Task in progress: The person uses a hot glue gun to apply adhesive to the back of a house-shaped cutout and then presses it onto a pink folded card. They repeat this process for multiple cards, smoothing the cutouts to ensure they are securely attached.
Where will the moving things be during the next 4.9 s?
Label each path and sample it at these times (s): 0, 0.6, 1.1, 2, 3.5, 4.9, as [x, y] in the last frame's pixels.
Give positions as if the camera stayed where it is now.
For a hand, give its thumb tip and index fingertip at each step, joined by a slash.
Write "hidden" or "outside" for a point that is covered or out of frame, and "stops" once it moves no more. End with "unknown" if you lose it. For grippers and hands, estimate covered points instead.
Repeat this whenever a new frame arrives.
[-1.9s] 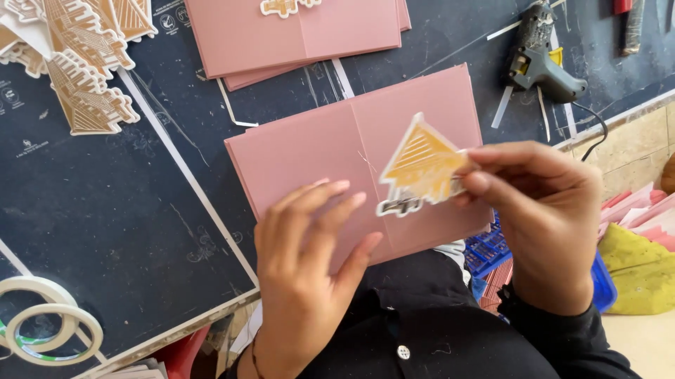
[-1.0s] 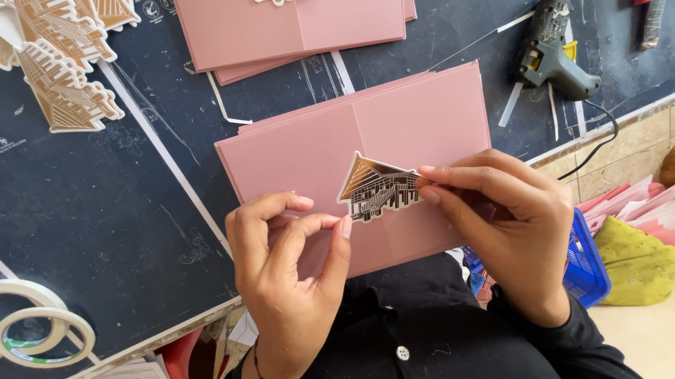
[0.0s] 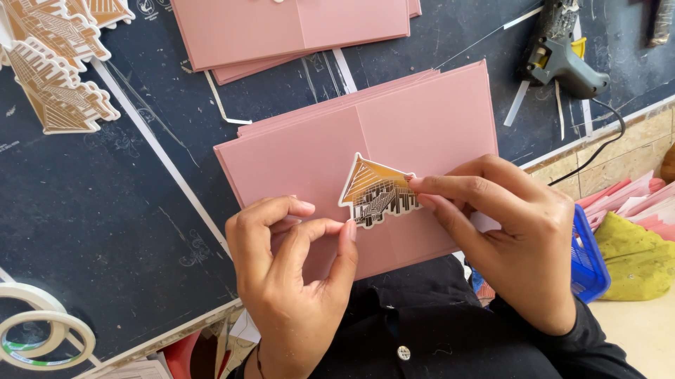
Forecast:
left hand: [348, 214]/[340, 225] [349, 214]/[341, 227] [347, 213]/[343, 229] [350, 212]/[342, 230] [345, 211]/[337, 233] [475, 217]/[415, 30]
right hand: [426, 190]/[420, 186] [425, 191]/[416, 183] [425, 189]/[414, 179] [425, 187]/[412, 175] [424, 185]/[411, 177] [496, 191]/[484, 160]

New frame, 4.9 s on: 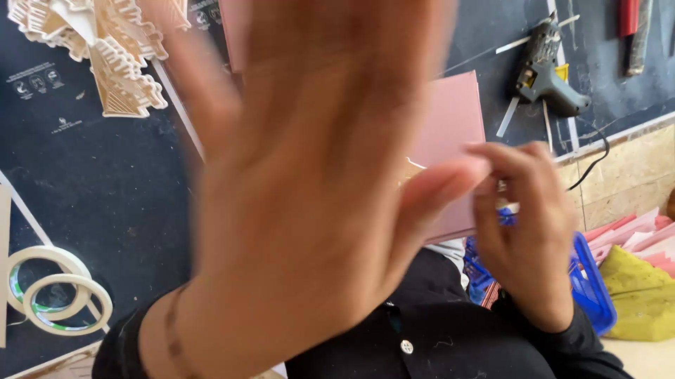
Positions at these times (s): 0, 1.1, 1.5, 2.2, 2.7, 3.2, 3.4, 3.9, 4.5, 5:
gold house-shaped cutout: [409, 171] [409, 171] [409, 171] [409, 171] [409, 171] [409, 171] [409, 171] [396, 176] [395, 216] outside
pink folded card: [448, 132] [448, 132] [448, 132] [448, 132] [448, 132] [448, 132] [448, 132] [385, 164] [416, 222] outside
left hand: [461, 179]/[418, 36] [401, 256]/[353, 120] [384, 258]/[340, 169] [384, 259]/[333, 171] [382, 256]/[331, 171] [379, 262]/[322, 171] [379, 262]/[324, 171] [380, 261]/[323, 169] [322, 273]/[335, 227] outside
right hand: [485, 177]/[475, 152] [566, 159]/[574, 130] [416, 255]/[402, 198] [378, 300]/[354, 222] [402, 255]/[401, 189] [420, 335]/[373, 293] [428, 328]/[379, 264] [444, 242]/[449, 167] outside outside

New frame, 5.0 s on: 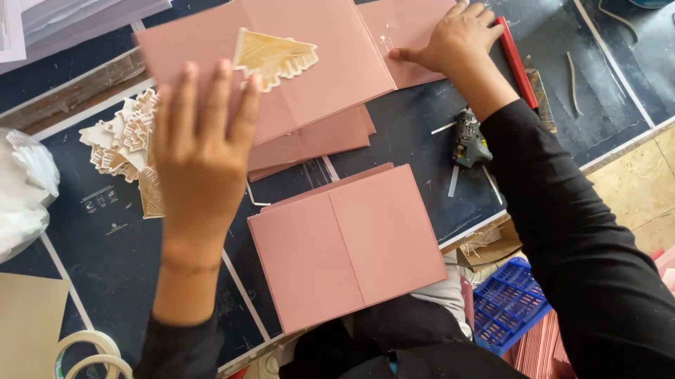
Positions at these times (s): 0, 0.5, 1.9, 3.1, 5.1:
gold house-shaped cutout: [272, 58] [299, 105] [299, 105] [299, 105] hidden
pink folded card: [269, 65] [296, 108] [291, 108] [287, 107] hidden
pink folded card with gold house: [311, 140] hidden hidden hidden [301, 120]
pink folded card with glue marks: [417, 40] [393, 38] [485, 22] [347, 231] [347, 231]
left hand: [239, 111]/[253, 82] [266, 153]/[273, 127] [262, 138]/[267, 115] [284, 128]/[285, 115] [274, 136]/[224, 112]
right hand: [388, 53]/[469, 1] [399, 106]/[430, 79] outside [354, 118]/[338, 111] unknown

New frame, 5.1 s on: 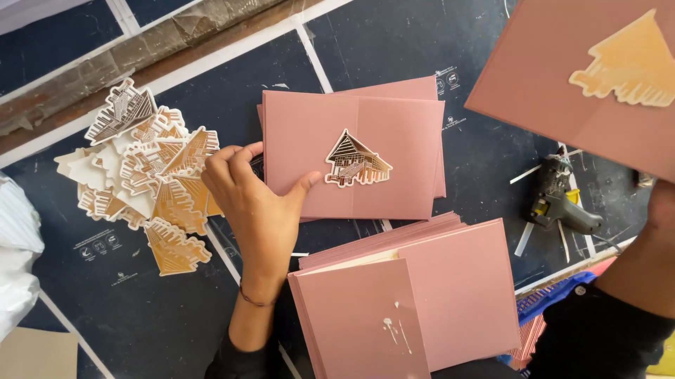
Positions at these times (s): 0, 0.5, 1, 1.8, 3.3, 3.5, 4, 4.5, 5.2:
pink folded card with gold house: [351, 156] [85, 156] [227, 149] [351, 142] [384, 131] [379, 131] outside outside outside
left hand: [317, 175]/[257, 152] outside unknown

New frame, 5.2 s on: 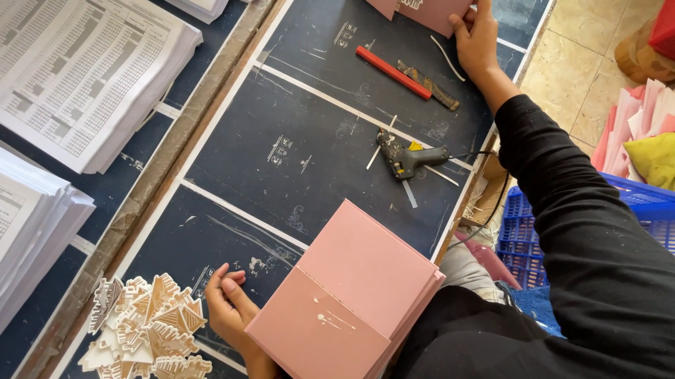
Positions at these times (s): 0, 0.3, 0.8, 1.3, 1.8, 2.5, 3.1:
pink folded card with gold house: [420, 11] [421, 7] [249, 130] [249, 196] stops
gold house-shaped cutout with white back: [181, 368] [181, 368] [177, 364] [183, 359] outside [339, 299] [340, 298]
left hand: [222, 281]/[227, 268] [220, 289]/[226, 273] outside [186, 364]/outside outside [336, 372]/[333, 344] [330, 336]/[336, 349]
right hand: [453, 14]/outside [453, 12]/outside [313, 107]/[302, 99] [289, 157]/[298, 147] [309, 245]/[280, 221] [364, 366]/[353, 354] [421, 164]/[409, 141]

